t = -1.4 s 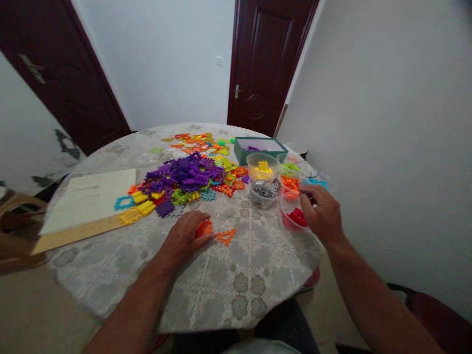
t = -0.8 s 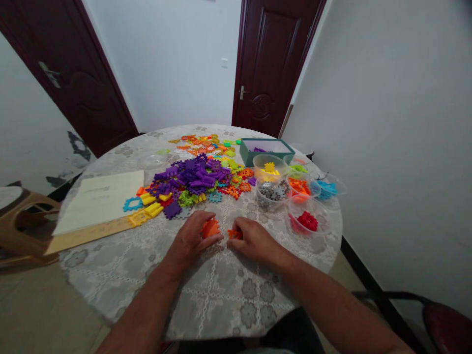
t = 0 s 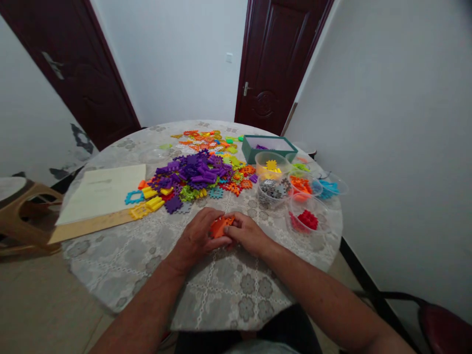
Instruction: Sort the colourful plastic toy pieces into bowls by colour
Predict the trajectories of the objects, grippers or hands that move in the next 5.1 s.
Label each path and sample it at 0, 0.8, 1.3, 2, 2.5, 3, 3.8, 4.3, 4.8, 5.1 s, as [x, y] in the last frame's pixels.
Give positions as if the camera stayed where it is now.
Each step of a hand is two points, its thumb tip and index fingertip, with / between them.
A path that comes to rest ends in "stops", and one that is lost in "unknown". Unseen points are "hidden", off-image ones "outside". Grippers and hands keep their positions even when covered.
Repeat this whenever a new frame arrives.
bunch of orange gear pieces: [219, 228] [313, 181] [306, 186] stops
orange triangle piece: [229, 222] [319, 178] hidden hidden hidden hidden hidden hidden hidden hidden
purple ridged piece: [254, 178] [254, 178] [254, 178] [254, 178] [254, 178] [254, 178] hidden hidden hidden [245, 198]
left hand: [231, 239]/[225, 218] [227, 209]/[223, 211] [221, 204]/[219, 208] [216, 203]/[216, 200] [216, 203]/[216, 197] [225, 211]/[212, 190] [222, 207]/[211, 195] [226, 209]/[216, 199] [222, 208]/[218, 200] [218, 209]/[219, 200]
right hand: [222, 230]/[222, 222] [323, 182]/[321, 174] [284, 195]/[278, 187] [230, 158]/[237, 161] [231, 161]/[238, 164] unknown

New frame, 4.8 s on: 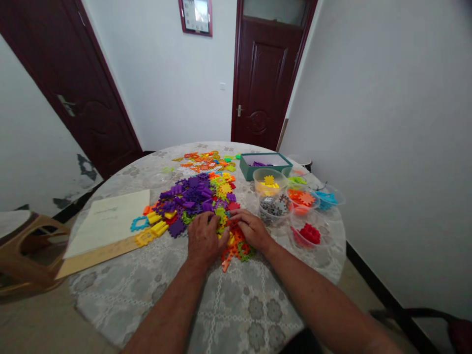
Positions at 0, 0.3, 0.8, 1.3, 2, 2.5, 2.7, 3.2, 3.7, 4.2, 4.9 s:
right hand: [242, 223]/[231, 223] [252, 218]/[241, 213] [249, 224]/[237, 218] [245, 222]/[239, 216] [244, 225]/[241, 214] [243, 225]/[243, 217] [243, 225]/[242, 218] [242, 225]/[242, 220] [241, 225]/[242, 220] [241, 224]/[242, 221] [245, 221]/[243, 213]

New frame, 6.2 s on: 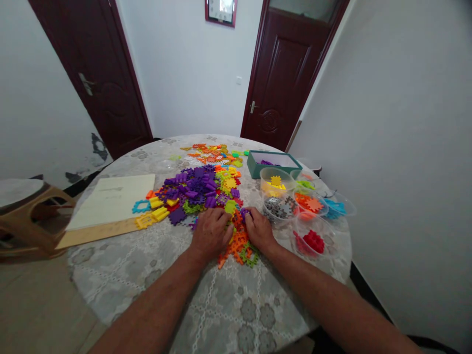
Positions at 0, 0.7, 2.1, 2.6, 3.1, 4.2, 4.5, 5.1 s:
green square frame piece: [249, 255] [249, 255] [249, 255] [249, 255] [249, 255] [251, 258] [261, 243] [267, 235]
left hand: [232, 225]/[232, 221] [238, 232]/[237, 224] [237, 228]/[238, 224] [238, 228]/[237, 223] [238, 228]/[237, 223] [238, 227]/[235, 219] [229, 221]/[231, 218] [238, 231]/[238, 230]
right hand: [248, 215]/[244, 212] [256, 216]/[250, 214] [282, 168]/[275, 165] [269, 180]/[265, 184] [303, 203]/[298, 199] [251, 267]/[249, 246] [262, 251]/[254, 240] [266, 237]/[261, 240]

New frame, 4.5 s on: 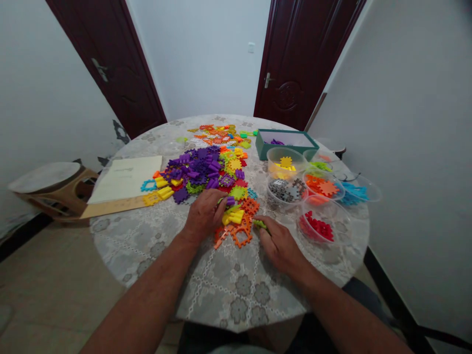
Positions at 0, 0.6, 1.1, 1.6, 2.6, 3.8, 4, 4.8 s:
green square frame piece: [260, 224] [267, 216] [266, 223] [264, 220] [329, 169] hidden hidden hidden
green perforated piece: hidden hidden [255, 231] [256, 229] [319, 174] hidden hidden hidden
left hand: [226, 201]/[229, 199] [235, 211]/[236, 211] [241, 224]/[241, 223] [210, 201]/[208, 201] [223, 209]/[220, 202] [222, 211]/[221, 199] [224, 208]/[223, 198] [233, 211]/[234, 200]
right hand: [260, 232]/[252, 221] [264, 219]/[261, 221] [258, 225]/[259, 227] [259, 224]/[258, 225] [326, 174]/[323, 164] [266, 224]/[257, 222] [267, 218]/[260, 221] unknown

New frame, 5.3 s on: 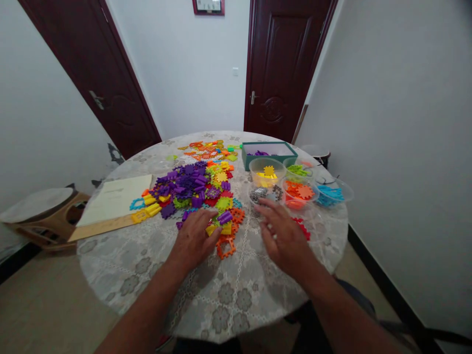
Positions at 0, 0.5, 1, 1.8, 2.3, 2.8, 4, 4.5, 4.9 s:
purple ridged piece: [224, 217] [236, 230] [246, 226] [236, 232] [230, 250] [232, 246] [253, 232] [272, 150] hidden
purple ridged piece: hidden [186, 219] [186, 219] [215, 248] [226, 252] [229, 247] [244, 236] [269, 150] hidden
left hand: [218, 228]/[219, 216] [218, 233]/[219, 223] [191, 216]/[191, 204] [217, 255]/[212, 246] [198, 251]/[198, 239] [180, 236]/[183, 235] [182, 220]/[189, 208] [185, 219]/[191, 213] [183, 213]/[188, 212]
right hand: [267, 224]/[257, 208] [239, 235]/[232, 230] [243, 228]/[241, 229] [235, 235]/[231, 231] [223, 258]/[221, 245] [227, 253]/[223, 241] [254, 244]/[241, 227] [266, 144]/[270, 140] [259, 142]/[259, 139]

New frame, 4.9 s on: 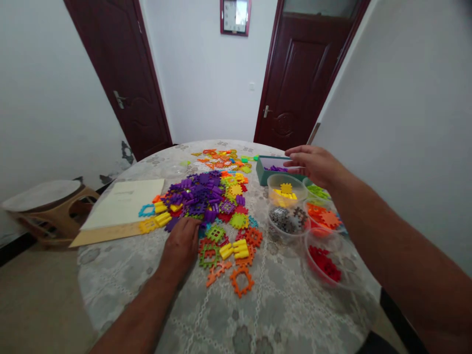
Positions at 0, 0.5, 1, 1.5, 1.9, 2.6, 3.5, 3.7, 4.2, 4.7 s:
purple square piece: hidden [227, 254] [253, 276] [285, 288] [306, 177] hidden hidden hidden hidden hidden
bunch of green square pieces: [209, 254] [209, 254] [209, 254] [209, 254] [212, 247] [209, 249] [254, 268] [300, 216] [324, 192] [324, 192]
left hand: [198, 227]/[203, 226] [215, 252]/[222, 251] [217, 242]/[219, 231] [201, 231]/[204, 231] [212, 248]/[207, 233] [212, 256]/[213, 236] [250, 273]/[253, 248] [244, 259]/[244, 236] [229, 261]/[229, 246] [232, 255]/[237, 239]
right hand: [289, 160]/[289, 156] [238, 279]/[225, 252] [259, 280]/[247, 269] [288, 289]/[283, 289] [306, 182]/[305, 183] [285, 258]/[271, 249] [264, 283]/[253, 274] [307, 224]/[304, 222] [350, 187]/[345, 181] [272, 279]/[260, 273]

